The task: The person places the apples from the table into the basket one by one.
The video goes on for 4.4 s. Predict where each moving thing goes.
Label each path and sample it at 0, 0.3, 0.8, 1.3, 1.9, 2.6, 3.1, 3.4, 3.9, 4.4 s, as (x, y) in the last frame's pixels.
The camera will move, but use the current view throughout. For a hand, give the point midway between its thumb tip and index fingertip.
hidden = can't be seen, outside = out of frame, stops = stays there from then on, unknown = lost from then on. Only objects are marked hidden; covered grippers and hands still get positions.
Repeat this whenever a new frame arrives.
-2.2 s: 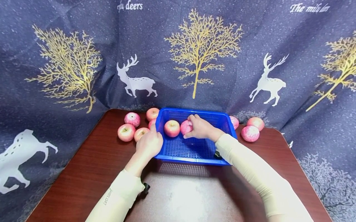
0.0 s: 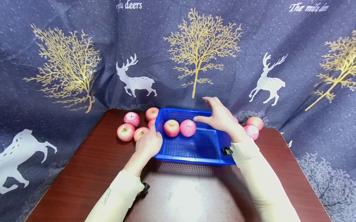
right hand: (198, 109) (206, 107) (224, 108) (241, 112) (251, 116) (255, 118) (254, 120) (253, 122) (249, 126) (247, 128)

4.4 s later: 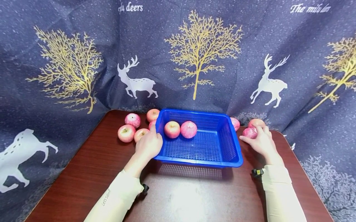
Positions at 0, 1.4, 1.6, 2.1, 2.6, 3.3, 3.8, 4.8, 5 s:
mottled pink-red apple: (251, 135) (251, 137) (251, 137) (251, 138) (251, 137) (253, 131) (254, 123) (244, 120) (240, 120)
right hand: (248, 130) (249, 134) (248, 134) (248, 135) (248, 134) (250, 127) (252, 120) (242, 118) (238, 118)

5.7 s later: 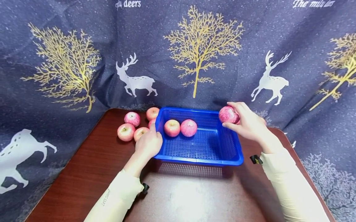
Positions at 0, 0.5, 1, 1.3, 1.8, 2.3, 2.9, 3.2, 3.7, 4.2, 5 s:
mottled pink-red apple: (229, 116) (224, 115) (215, 116) (207, 118) (205, 123) (204, 127) (204, 129) stops
right hand: (225, 114) (220, 114) (211, 115) (203, 119) (201, 124) (200, 128) stops

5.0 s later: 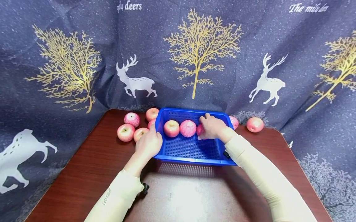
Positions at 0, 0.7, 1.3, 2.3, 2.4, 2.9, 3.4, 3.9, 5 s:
right hand: (199, 129) (202, 123) (208, 117) (235, 111) (238, 111) (247, 113) (250, 116) (251, 119) (251, 122)

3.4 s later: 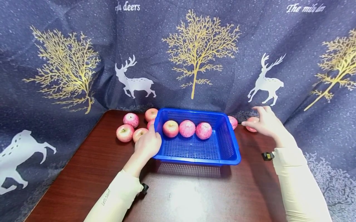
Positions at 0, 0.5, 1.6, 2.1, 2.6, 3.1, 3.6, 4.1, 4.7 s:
smooth peach-red apple: (254, 125) (254, 125) (254, 125) (254, 125) (251, 123) (251, 123) (250, 124) (253, 121) (253, 112)
right hand: (249, 116) (250, 119) (250, 121) (249, 122) (248, 122) (248, 123) (248, 123) (251, 120) (251, 110)

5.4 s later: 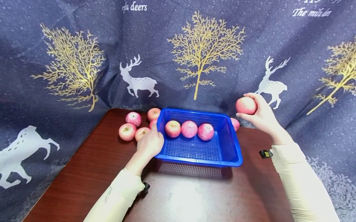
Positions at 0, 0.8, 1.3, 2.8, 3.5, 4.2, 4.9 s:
smooth peach-red apple: (246, 107) (229, 106) (218, 108) (189, 126) (180, 137) (177, 143) (176, 147)
right hand: (242, 104) (224, 105) (213, 108) (186, 128) (175, 141) (173, 147) (174, 150)

